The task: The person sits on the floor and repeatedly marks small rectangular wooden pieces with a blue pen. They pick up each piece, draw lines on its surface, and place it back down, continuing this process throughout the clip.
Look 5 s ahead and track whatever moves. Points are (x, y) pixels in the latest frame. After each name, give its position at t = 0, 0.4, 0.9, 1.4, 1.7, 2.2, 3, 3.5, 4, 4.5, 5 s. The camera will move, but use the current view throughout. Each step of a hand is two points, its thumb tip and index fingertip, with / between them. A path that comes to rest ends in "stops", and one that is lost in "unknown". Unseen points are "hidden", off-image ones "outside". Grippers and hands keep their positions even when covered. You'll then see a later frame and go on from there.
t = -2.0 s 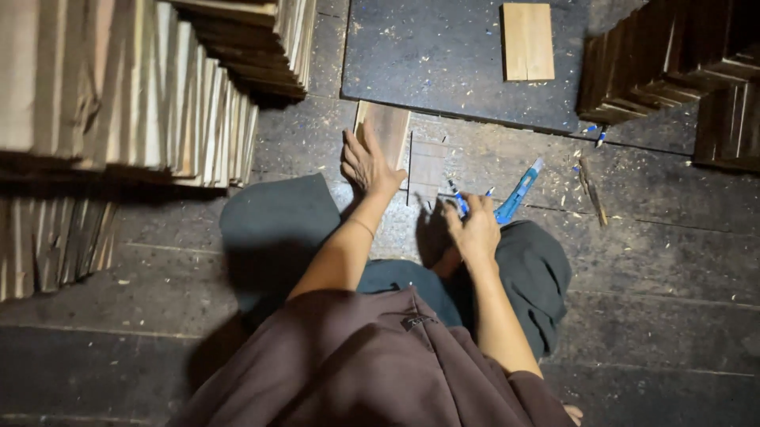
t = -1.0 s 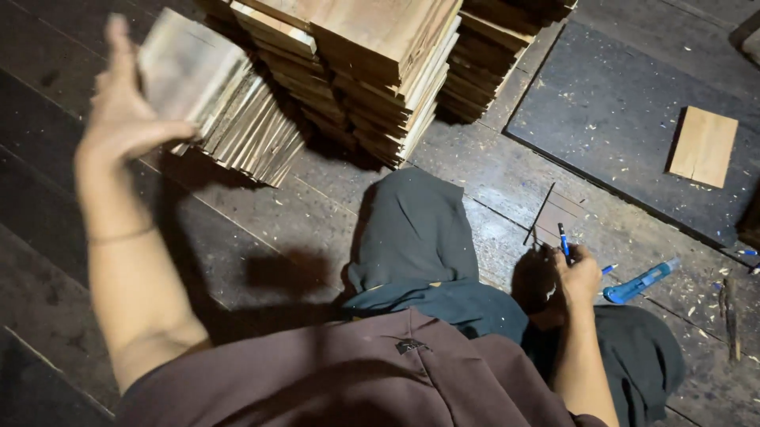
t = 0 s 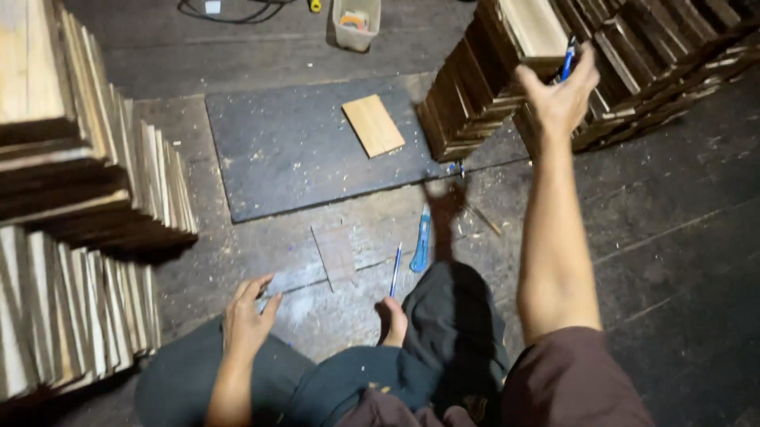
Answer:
rectangular wooden piece: (534, 24) (538, 34) (317, 242) (291, 257) (290, 258) (303, 259) (291, 260) (293, 250) (291, 249) (267, 259) (271, 263)
blue pen with black end: (568, 62) (574, 52) (363, 273) (352, 267) (348, 269) (350, 265) (332, 269) (346, 260) (346, 264) (308, 294) (317, 286)
left hand: (276, 295)/(271, 277) (275, 290)/(269, 274) (296, 273)/(287, 252) (288, 270)/(278, 254) (280, 264)/(273, 248) (288, 270)/(297, 281) (269, 276)/(263, 249) (277, 273)/(240, 243) (276, 268)/(250, 241) (219, 262)/(282, 239) (254, 250)/(271, 243)
right hand: (520, 69)/(581, 46) (522, 58)/(569, 47) (326, 287)/(361, 255) (328, 273)/(333, 257) (323, 276)/(328, 262) (333, 256)/(327, 242) (312, 279)/(316, 257) (321, 277)/(325, 250) (321, 275)/(325, 251) (283, 301)/(286, 282) (290, 301)/(299, 270)

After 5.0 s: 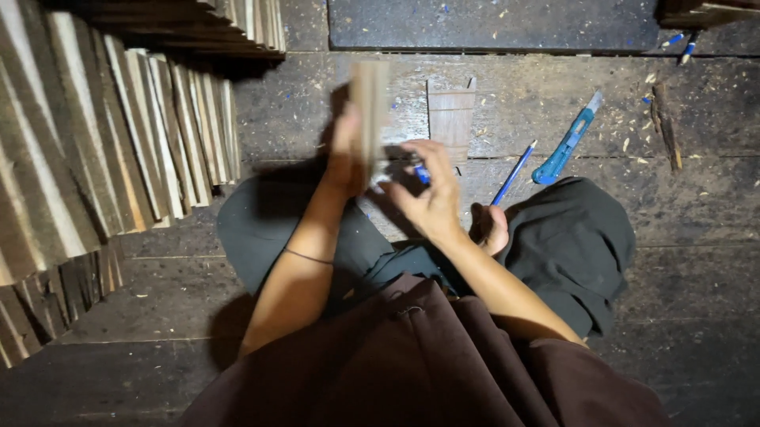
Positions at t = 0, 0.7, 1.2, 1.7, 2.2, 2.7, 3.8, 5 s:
rectangular wooden piece: (369, 122) (381, 109) stops
blue pen with black end: (420, 173) (452, 139) (454, 152) (417, 160) (414, 159) (411, 156) (501, 141) (444, 165)
thin tapered template with lines: (450, 122) (451, 114) (446, 117) (389, 106) (385, 100) (385, 93) (386, 100) (386, 100)
left hand: (353, 99)/(374, 92) (381, 175)/(368, 97) (387, 156)/(367, 92) (367, 133)/(362, 97) (388, 162)/(366, 92) (385, 149)/(370, 87) (393, 149)/(391, 103) (391, 145)/(385, 103)
right hand: (383, 181)/(404, 146) (428, 152)/(453, 122) (425, 156)/(469, 122) (392, 157)/(414, 131) (391, 153)/(406, 129) (391, 146)/(406, 124) (499, 108)/(484, 109) (435, 147)/(435, 158)

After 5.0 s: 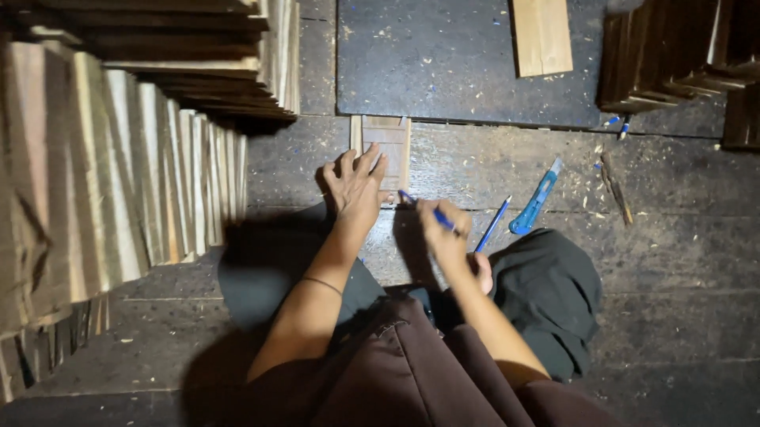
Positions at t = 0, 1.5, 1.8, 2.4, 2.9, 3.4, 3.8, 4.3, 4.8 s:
blue pen with black end: (435, 212) (435, 201) (438, 180) (418, 203) (477, 194) (437, 149) (434, 185) (437, 238) (369, 192)
left hand: (386, 195)/(382, 159) (385, 197)/(382, 161) (388, 198)/(384, 162) (390, 198)/(385, 161) (387, 188)/(386, 158) (384, 190)/(382, 158) (384, 189)/(383, 158) (382, 183)/(383, 158) (376, 145)/(378, 122)
right hand: (427, 197)/(426, 206) (419, 183)/(419, 192) (420, 164)/(423, 177) (408, 202)/(409, 198) (468, 169)/(453, 177) (426, 141)/(424, 141) (419, 174)/(420, 182) (419, 226)/(418, 231) (363, 199)/(359, 189)

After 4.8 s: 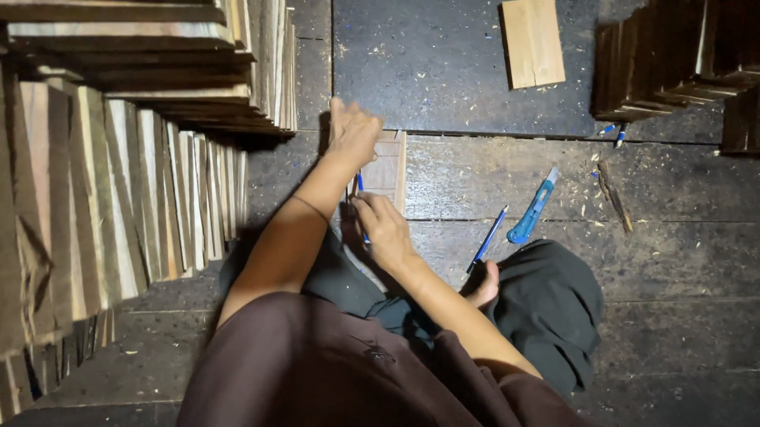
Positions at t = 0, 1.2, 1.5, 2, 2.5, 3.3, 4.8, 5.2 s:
blue pen with black end: (362, 205) (358, 188) (358, 180) (360, 208) (408, 241) (424, 146) (406, 85) (414, 150)
left hand: (372, 158)/(372, 136) (371, 150)/(391, 57) (371, 152)/(388, 60) (373, 154)/(387, 61) (357, 142)/(381, 108) (376, 198)/(374, 167) (366, 192)/(371, 161) (378, 193)/(373, 165)
right hand: (356, 212)/(353, 203) (346, 208)/(349, 204) (346, 198)/(349, 188) (354, 228)/(352, 211) (399, 235)/(393, 232) (408, 136)/(411, 135) (396, 117)/(398, 116) (402, 153)/(403, 152)

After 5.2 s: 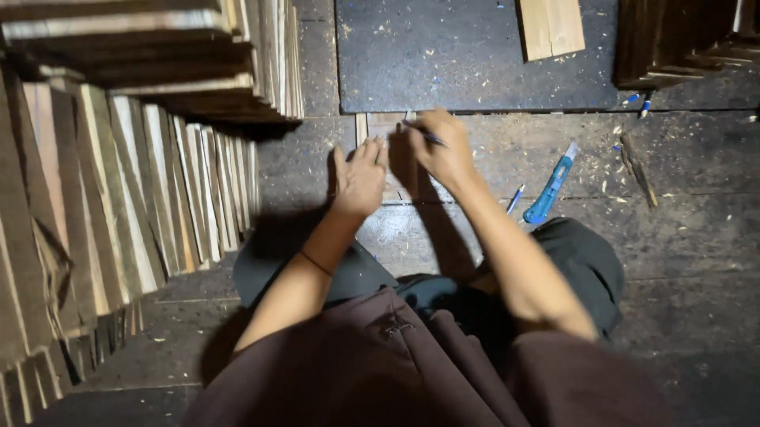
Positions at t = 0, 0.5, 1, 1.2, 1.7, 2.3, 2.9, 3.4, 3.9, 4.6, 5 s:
blue pen with black end: (426, 134) (409, 228) (402, 243) (402, 234) (412, 233) (437, 142) (423, 234) (366, 158) (364, 253) (454, 199) (472, 210)
thin tapered template with lines: (388, 154) (388, 154) (388, 154) (388, 154) (388, 154) (388, 154) (388, 154) (388, 154) (388, 154) (444, 162) (474, 165)
left hand: (390, 180)/(385, 151) (383, 185)/(387, 151) (384, 186)/(388, 150) (383, 190)/(387, 153) (382, 185)/(385, 151) (381, 186)/(385, 151) (380, 174)/(382, 152) (377, 130)/(402, 88) (365, 120)/(403, 89) (354, 174)/(336, 151) (427, 189)/(366, 146)
right hand: (413, 138)/(414, 136) (398, 220)/(396, 218) (391, 237)/(389, 235) (393, 228)/(393, 225) (407, 230)/(409, 226) (428, 132)/(428, 134) (412, 230)/(411, 230) (366, 180)/(361, 170) (371, 251)/(371, 234) (428, 198)/(457, 171) (450, 199)/(484, 180)

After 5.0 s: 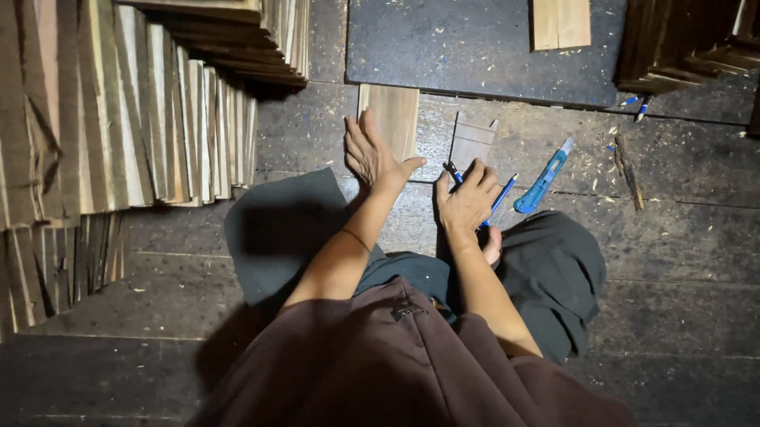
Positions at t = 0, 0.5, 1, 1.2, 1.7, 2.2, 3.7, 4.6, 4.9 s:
rectangular wooden piece: (387, 130) (387, 130) (396, 147) (352, 225) outside hidden hidden hidden hidden
rectangular wooden piece: hidden hidden hidden hidden hidden hidden (414, 151) (420, 137) (422, 134)
blue pen with black end: (464, 189) (463, 187) (463, 186) (464, 187) (458, 189) (482, 160) (482, 174) (497, 164) (438, 182)
left hand: (423, 163)/(367, 111) (353, 132)/(317, 119) (409, 195)/(367, 121) (350, 310)/(307, 192) outside unknown
right hand: (444, 176)/(479, 159) (444, 174)/(478, 159) (443, 175)/(477, 160) (445, 175)/(480, 161) (439, 173)/(470, 165) (461, 154)/(488, 146) (464, 172)/(478, 161) (469, 167)/(497, 154) (407, 191)/(426, 163)

